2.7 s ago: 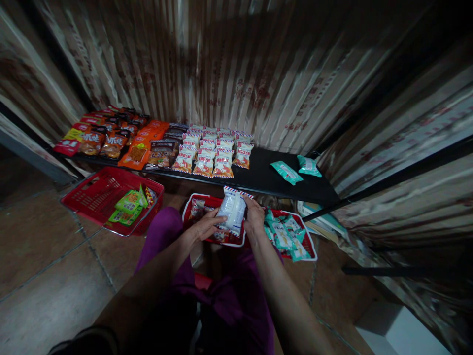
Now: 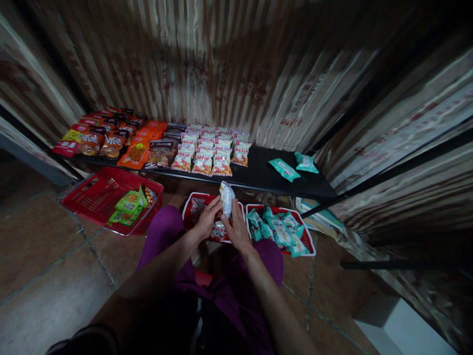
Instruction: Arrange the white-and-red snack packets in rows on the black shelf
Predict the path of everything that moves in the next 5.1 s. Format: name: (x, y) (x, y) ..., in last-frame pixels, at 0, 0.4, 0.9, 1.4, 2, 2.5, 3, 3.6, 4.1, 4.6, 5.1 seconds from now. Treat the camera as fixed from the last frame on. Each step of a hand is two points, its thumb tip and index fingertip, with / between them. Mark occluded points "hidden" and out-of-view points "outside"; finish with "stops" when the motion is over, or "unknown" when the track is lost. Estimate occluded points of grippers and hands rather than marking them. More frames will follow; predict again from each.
white-and-red snack packet: (227, 199) (229, 203) (238, 200) (250, 172) (246, 161) stops
left hand: (222, 204)/(223, 196) (221, 204)/(226, 201) (232, 210)/(231, 194) (244, 182)/(246, 169) (243, 169)/(243, 158) (244, 171)/(243, 159) (243, 174)/(244, 160) (243, 173)/(243, 160) (244, 174)/(242, 160) (245, 174)/(242, 159) (247, 172)/(242, 158)
right hand: (221, 216)/(232, 199) (223, 215)/(230, 202) (242, 209)/(244, 202) (252, 179)/(253, 174) (248, 167)/(248, 164) (249, 166)/(254, 160) (255, 147)/(251, 148) (250, 148)/(250, 149) stops

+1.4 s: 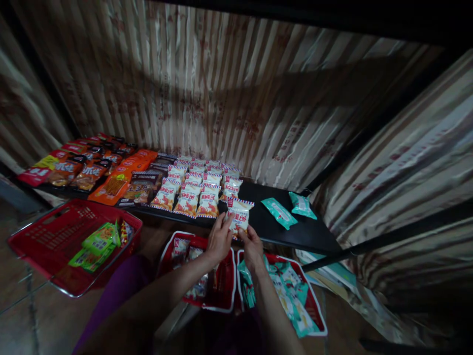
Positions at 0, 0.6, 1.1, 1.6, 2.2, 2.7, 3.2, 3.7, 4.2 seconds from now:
white-and-red snack packet: (238, 217) (235, 201) (234, 202) (234, 205) (233, 204) stops
left hand: (230, 232)/(232, 214) (231, 211)/(231, 198) (231, 214)/(231, 200) (231, 217)/(232, 201) (230, 215)/(231, 200) (231, 217)/(230, 200) stops
right hand: (239, 229)/(241, 220) (237, 209)/(237, 204) (238, 207)/(243, 200) (244, 187)/(240, 186) (239, 187)/(240, 186) stops

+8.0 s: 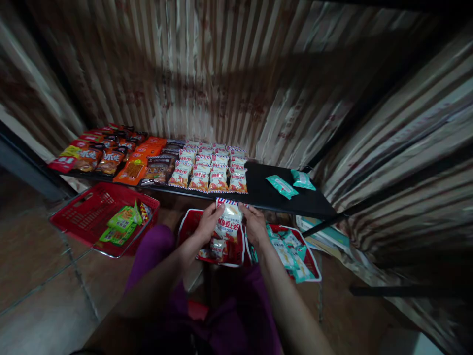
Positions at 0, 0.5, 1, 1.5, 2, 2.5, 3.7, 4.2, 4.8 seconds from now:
white-and-red snack packet: (228, 221) (233, 233) (238, 225) (238, 219) (232, 219) (225, 213) (217, 211) (218, 209) (222, 206)
left hand: (224, 206)/(227, 207) (223, 205)/(226, 212) (238, 228)/(238, 216) (234, 226)/(234, 215) (223, 219)/(227, 221) (215, 214)/(220, 214) (217, 203)/(219, 201) (218, 195)/(218, 196) (221, 196)/(223, 197)
right hand: (238, 205)/(238, 205) (245, 206)/(242, 208) (254, 201)/(249, 200) (242, 196)/(242, 198) (238, 192)/(238, 193) (237, 200)/(237, 203) (232, 223)/(233, 216) (231, 222)/(236, 221) (234, 219)/(235, 212)

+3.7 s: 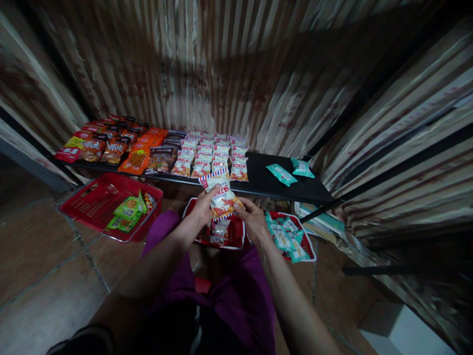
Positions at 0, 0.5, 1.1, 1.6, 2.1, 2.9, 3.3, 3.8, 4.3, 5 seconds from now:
white-and-red snack packet: (220, 194) (221, 192) (225, 190) (227, 190) (233, 188) (233, 200) (232, 201) (231, 209) (231, 206) (231, 196)
left hand: (221, 186)/(222, 186) (221, 180)/(221, 181) (224, 180)/(225, 182) (222, 184)/(211, 179) (226, 187)/(230, 183) (232, 214)/(232, 195) (228, 212)/(229, 195) (227, 191)/(227, 193) (224, 183)/(223, 187) (227, 174)/(227, 178)
right hand: (234, 204)/(235, 199) (234, 203)/(238, 203) (237, 200)/(237, 195) (234, 202)/(235, 192) (220, 210)/(226, 191) (233, 179)/(231, 180) (248, 188)/(246, 187) (243, 191)/(243, 191) (247, 190)/(245, 189) (235, 207)/(236, 201)

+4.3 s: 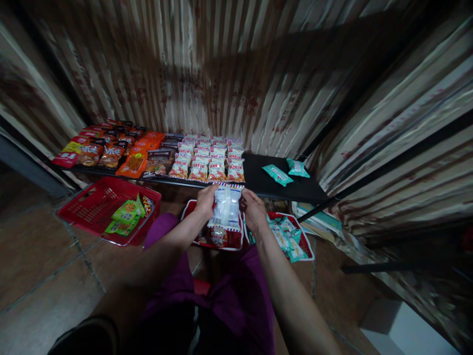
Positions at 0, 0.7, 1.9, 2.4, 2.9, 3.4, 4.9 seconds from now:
white-and-red snack packet: (227, 207) (227, 197) (229, 198) (231, 198) (232, 199) (234, 201) (233, 207)
left hand: (220, 185)/(219, 188) (223, 175)/(223, 180) (225, 209)/(223, 207) (226, 211)/(227, 200) (227, 211)/(228, 203) (224, 208)/(229, 207) (228, 216)/(227, 212)
right hand: (242, 191)/(241, 190) (231, 208)/(232, 202) (234, 214)/(236, 206) (238, 217)/(238, 197) (237, 210)/(241, 197) (239, 210)/(244, 200) (239, 210)/(237, 210)

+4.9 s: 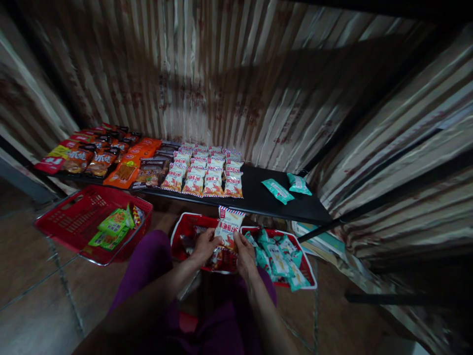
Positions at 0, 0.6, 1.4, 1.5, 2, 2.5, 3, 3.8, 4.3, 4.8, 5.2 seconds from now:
white-and-red snack packet: (228, 228) (235, 211) (238, 189) (238, 189) (238, 188) (237, 186) (238, 185) (239, 183) (238, 182) stops
left hand: (222, 238)/(221, 233) (227, 221)/(225, 210) (231, 198)/(228, 188) (231, 198)/(228, 188) (232, 201)/(237, 191) (232, 201)/(235, 190) (232, 200)/(236, 189) (235, 185)/(230, 176) stops
right hand: (235, 232)/(232, 231) (239, 214)/(237, 212) (243, 193)/(243, 190) (243, 192)/(243, 190) (243, 192)/(244, 189) (239, 187)/(242, 182) (240, 186)/(244, 182) (243, 182)/(246, 179) (242, 180)/(241, 178) stops

